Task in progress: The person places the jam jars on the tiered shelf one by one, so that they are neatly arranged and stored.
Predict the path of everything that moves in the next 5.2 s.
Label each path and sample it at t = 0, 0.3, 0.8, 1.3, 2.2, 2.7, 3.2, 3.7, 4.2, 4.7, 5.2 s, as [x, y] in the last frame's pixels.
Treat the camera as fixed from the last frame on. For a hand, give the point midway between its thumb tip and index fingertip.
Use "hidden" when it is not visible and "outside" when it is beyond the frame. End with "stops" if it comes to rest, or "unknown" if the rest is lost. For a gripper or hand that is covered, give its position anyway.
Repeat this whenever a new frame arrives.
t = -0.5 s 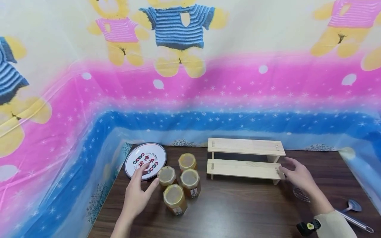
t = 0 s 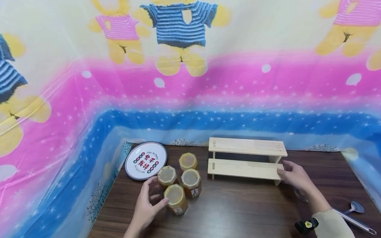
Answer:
glass jar of amber jam: [176, 199] [176, 199] [176, 199] [176, 199] [176, 198] [176, 202] [179, 209] [189, 199] [200, 174] [217, 154] [237, 141]
left hand: [161, 183] [165, 191] [173, 195] [174, 194] [175, 193] [176, 197] [180, 202] [189, 193] [200, 171] [216, 150] [234, 136]

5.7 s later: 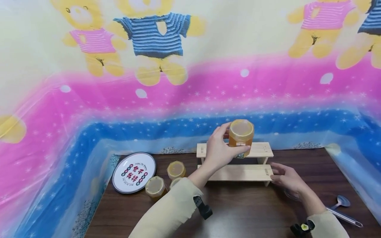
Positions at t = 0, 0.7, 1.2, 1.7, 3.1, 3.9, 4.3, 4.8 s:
glass jar of amber jam: [240, 138] [257, 135] [256, 137] stops
left hand: [236, 133] [252, 131] [252, 134] [252, 134] [240, 130] [201, 140] [176, 149] [153, 163]

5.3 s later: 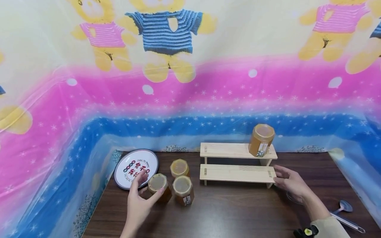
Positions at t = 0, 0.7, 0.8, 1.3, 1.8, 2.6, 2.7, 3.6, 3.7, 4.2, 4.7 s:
glass jar of dark amber jam: [160, 188] [160, 188] [160, 188] [160, 188] [160, 187] [160, 188] [158, 187] [153, 176] [153, 174] [161, 164] [176, 152]
left hand: [153, 175] [156, 182] [157, 182] [159, 183] [159, 183] [158, 184] [157, 184] [151, 173] [152, 171] [159, 162] [173, 150]

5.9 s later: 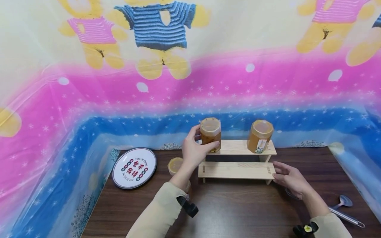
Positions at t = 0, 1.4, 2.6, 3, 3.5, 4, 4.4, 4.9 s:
glass jar of dark amber jam: [211, 135] [225, 136] stops
left hand: [207, 132] [220, 133] [208, 135] [198, 143] [179, 157] [172, 177] [177, 183] [178, 184]

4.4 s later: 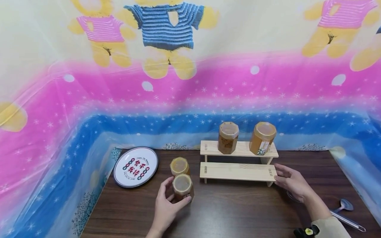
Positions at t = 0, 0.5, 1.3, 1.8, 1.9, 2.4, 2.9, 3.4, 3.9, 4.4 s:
glass jar of brown jam: [183, 188] [183, 188] [184, 189] [184, 188] [183, 188] [186, 190] [194, 186] [215, 174] [239, 167] [256, 163]
left hand: [179, 182] [180, 184] [182, 183] [182, 183] [182, 183] [184, 186] [194, 182] [213, 169] [236, 163] [252, 158]

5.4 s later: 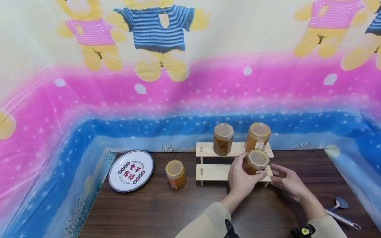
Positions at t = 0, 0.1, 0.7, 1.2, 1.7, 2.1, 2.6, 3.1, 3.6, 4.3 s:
left hand: [251, 159] [251, 159] [247, 161] [234, 164] [208, 164] [186, 162] [170, 165] [169, 169] [173, 172] [174, 170]

